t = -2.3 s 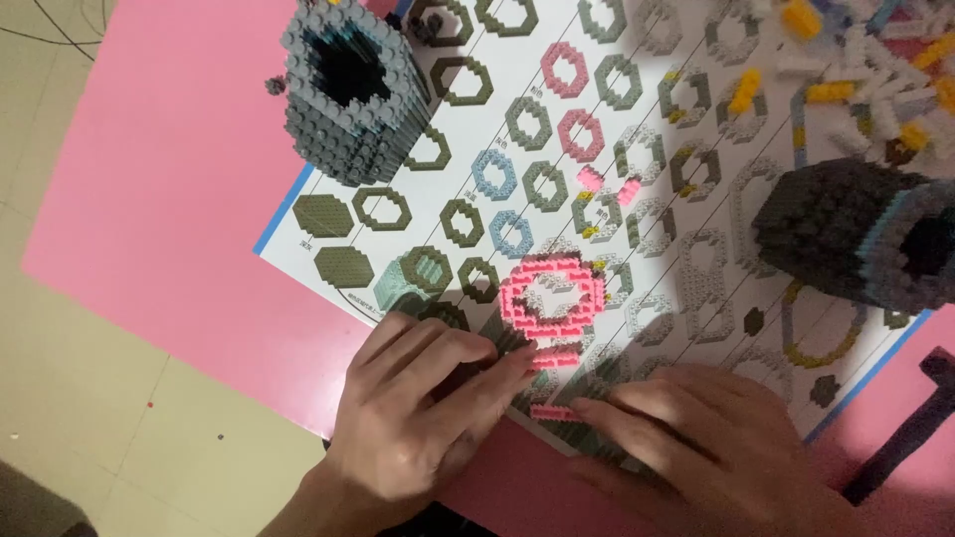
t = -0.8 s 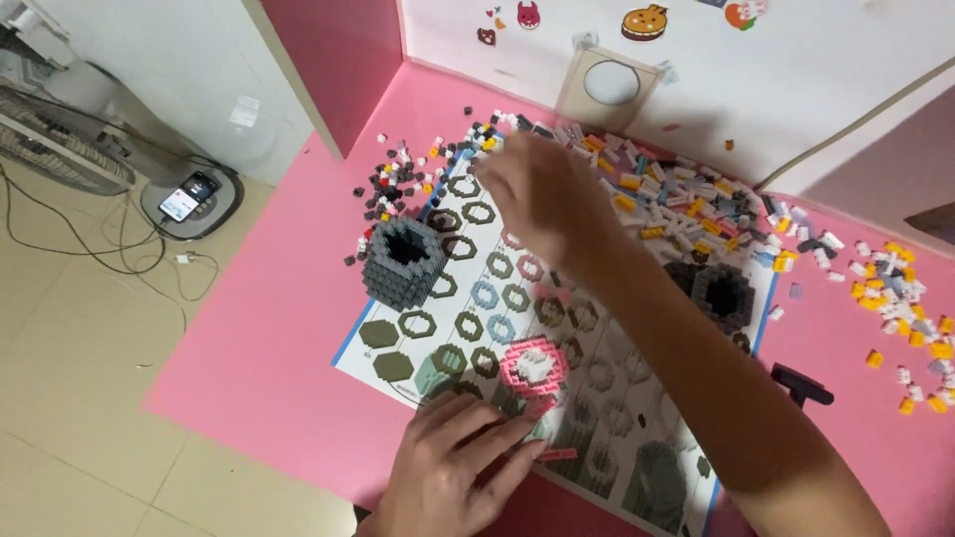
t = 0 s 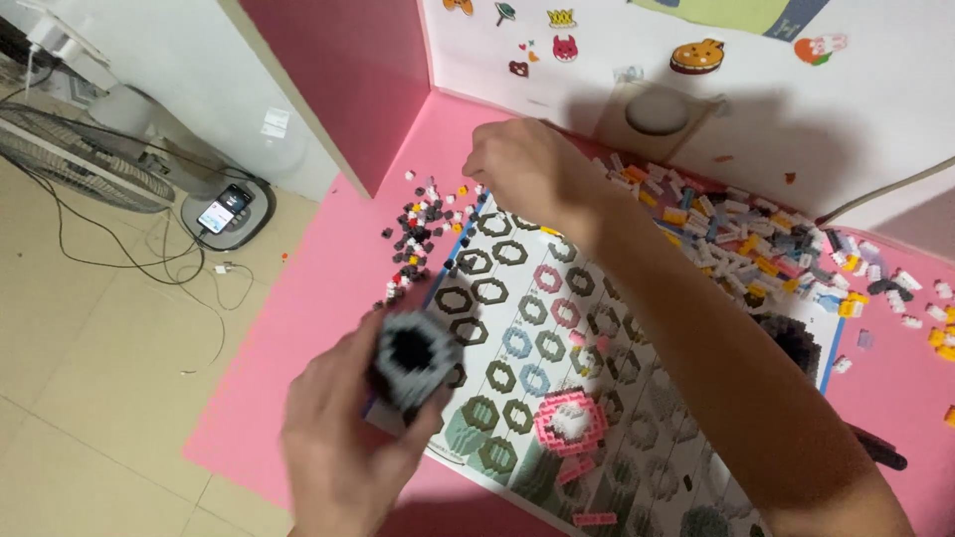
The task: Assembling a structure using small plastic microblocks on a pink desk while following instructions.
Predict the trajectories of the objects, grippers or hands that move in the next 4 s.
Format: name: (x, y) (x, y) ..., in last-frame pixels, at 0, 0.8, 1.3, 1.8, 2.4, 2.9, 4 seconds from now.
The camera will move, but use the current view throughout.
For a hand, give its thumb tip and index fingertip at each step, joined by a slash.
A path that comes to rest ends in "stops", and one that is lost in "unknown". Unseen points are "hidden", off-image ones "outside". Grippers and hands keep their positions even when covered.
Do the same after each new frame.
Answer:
gray hollow block tower: (413, 362) (360, 362) stops
left hand: (444, 396)/(383, 317) (378, 373)/(276, 317) (310, 477)/(239, 473) (324, 469)/(261, 469) (331, 479)/(272, 482) (339, 475)/(283, 479) (538, 469)/(519, 451)
right hand: (486, 168)/(501, 196) (424, 256)/(441, 271) (430, 249)/(427, 243) (443, 230)/(422, 230) (453, 218)/(478, 256) (425, 239)/(456, 236) (637, 473)/(655, 469)

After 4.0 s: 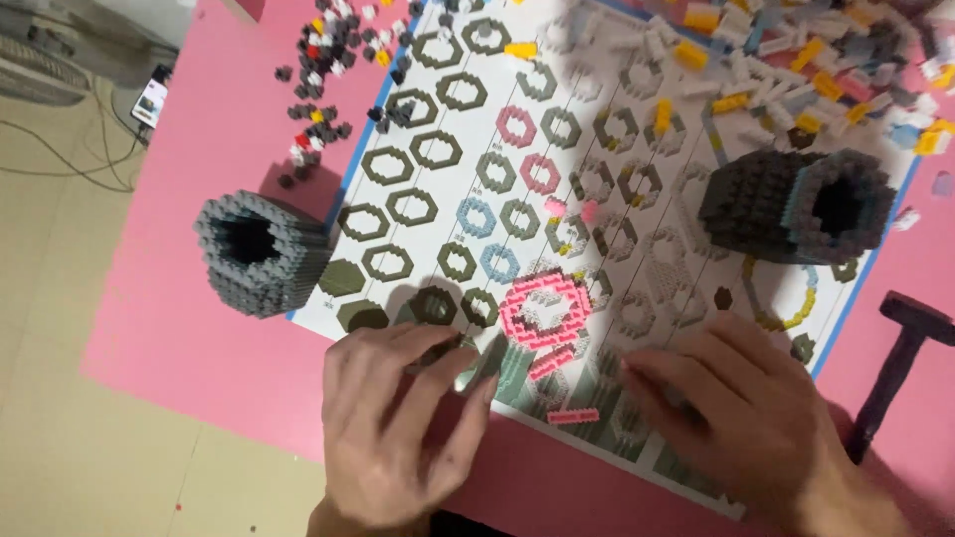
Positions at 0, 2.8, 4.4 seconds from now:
left hand: (494, 377)/(469, 357) (655, 298)/(666, 296) (631, 448)/(857, 405)

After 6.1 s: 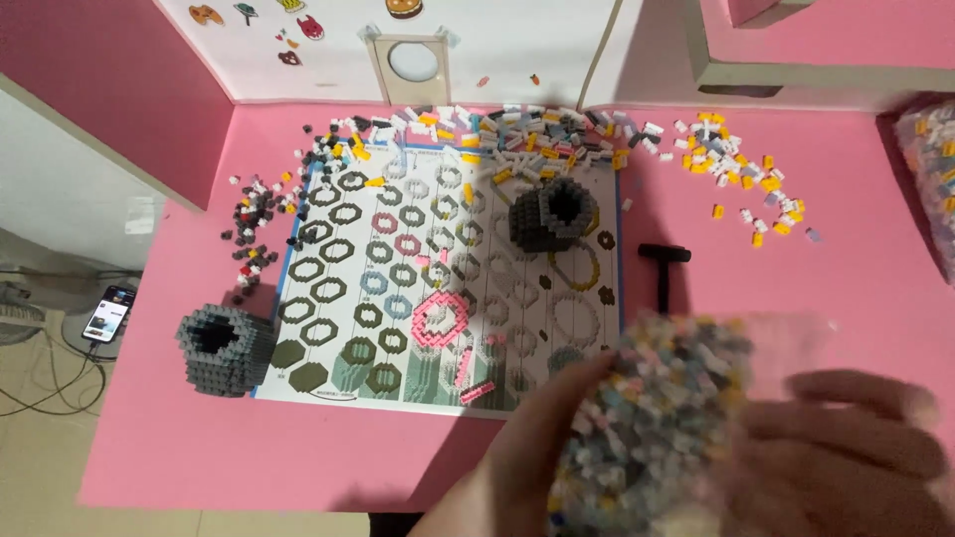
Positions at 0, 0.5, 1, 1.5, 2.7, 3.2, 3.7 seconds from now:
clear bag of mixed microblocks: (664, 425) (622, 378) (604, 386) (608, 397) (582, 379) (584, 375) (567, 377)
left hand: (623, 357)/(706, 382) (523, 343)/(605, 337) (531, 357)/(518, 338) (541, 371)/(529, 346) (506, 362)/(527, 319) (492, 355)/(554, 341) (474, 367)/(531, 338)
right hand: (744, 490)/(736, 469) (645, 429)/(650, 428) (611, 399)/(621, 420) (619, 415)/(614, 424) (579, 413)/(578, 387) (664, 427)/(669, 387) (742, 460)/(731, 469)

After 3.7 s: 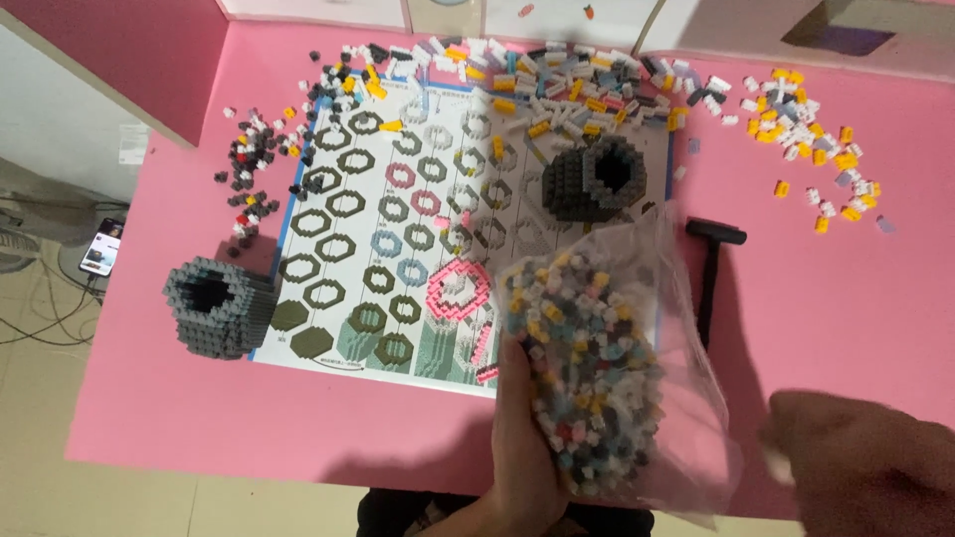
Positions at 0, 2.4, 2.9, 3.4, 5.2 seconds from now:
clear bag of mixed microblocks: (604, 365) hidden hidden (350, 384) outside
right hand: (826, 492)/(809, 499) (565, 197)/(541, 222) (534, 133)/(509, 193) (532, 182)/(469, 214) outside

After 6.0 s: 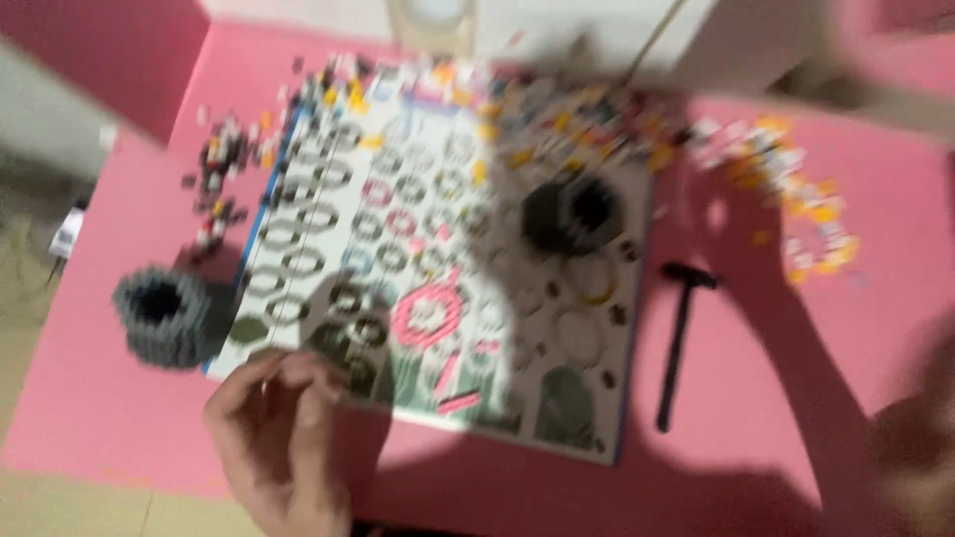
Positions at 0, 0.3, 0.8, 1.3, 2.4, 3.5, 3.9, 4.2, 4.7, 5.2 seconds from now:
long pink microblock strip: (458, 401) (458, 401) (458, 401) (458, 401) (457, 395) (450, 383) (448, 384) (451, 385) (446, 387) (449, 394)
tiny pink microblock: (482, 346) (482, 346) (477, 363) (486, 365) stops
left hand: (318, 396)/(288, 372) (425, 410)/(405, 381) (429, 387)/(435, 377) (437, 383)/(433, 372) (468, 409)/(444, 398) (438, 396)/(428, 385) (430, 389)/(424, 371) (442, 388)/(428, 361) (434, 379)/(427, 364) (443, 379)/(427, 361)

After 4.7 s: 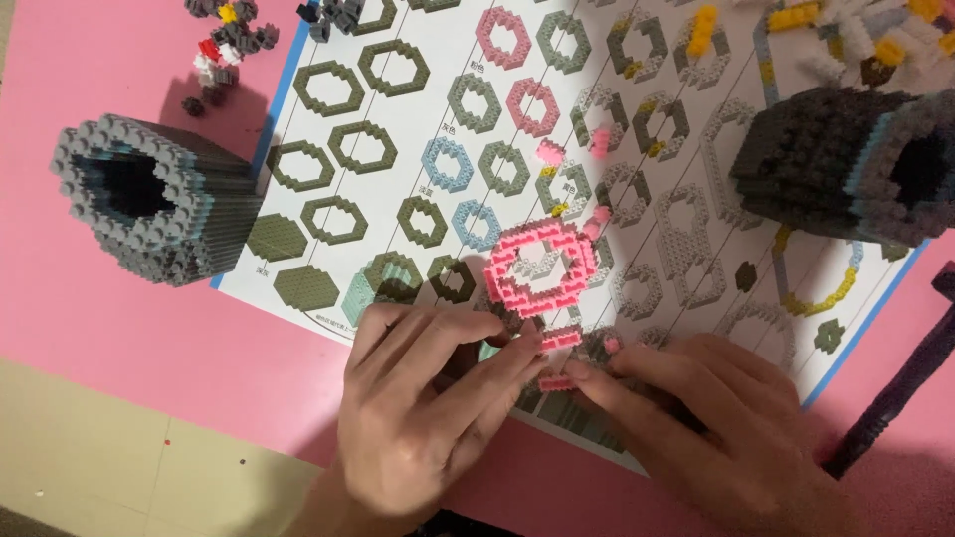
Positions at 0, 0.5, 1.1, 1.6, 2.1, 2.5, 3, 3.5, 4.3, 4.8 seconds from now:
pink microblock strip: (558, 340) (558, 337) (562, 339) (562, 341) (560, 345) (565, 349) (564, 352) (443, 335) (459, 351) (523, 385)
small pink microblock: (600, 142) (600, 142) (600, 142) (600, 142) (600, 142) (600, 142) (600, 142) (600, 142) (613, 231) (635, 380)
left hand: (541, 359)/(537, 340) (551, 359)/(536, 332) (552, 336)/(523, 340) (549, 342)/(513, 335) (564, 327)/(540, 332) (549, 339)/(558, 326) (561, 335)/(545, 336) (441, 355)/(435, 318) (444, 402)/(464, 344) (512, 437)/(537, 378)
right hand: (606, 395)/(577, 370) (592, 399)/(584, 370) (616, 401)/(583, 373) (631, 444)/(582, 367) (599, 391)/(576, 371) (589, 431)/(573, 389) (606, 412)/(578, 395) (823, 391)/(731, 347) (620, 241)/(629, 231) (647, 412)/(632, 370)

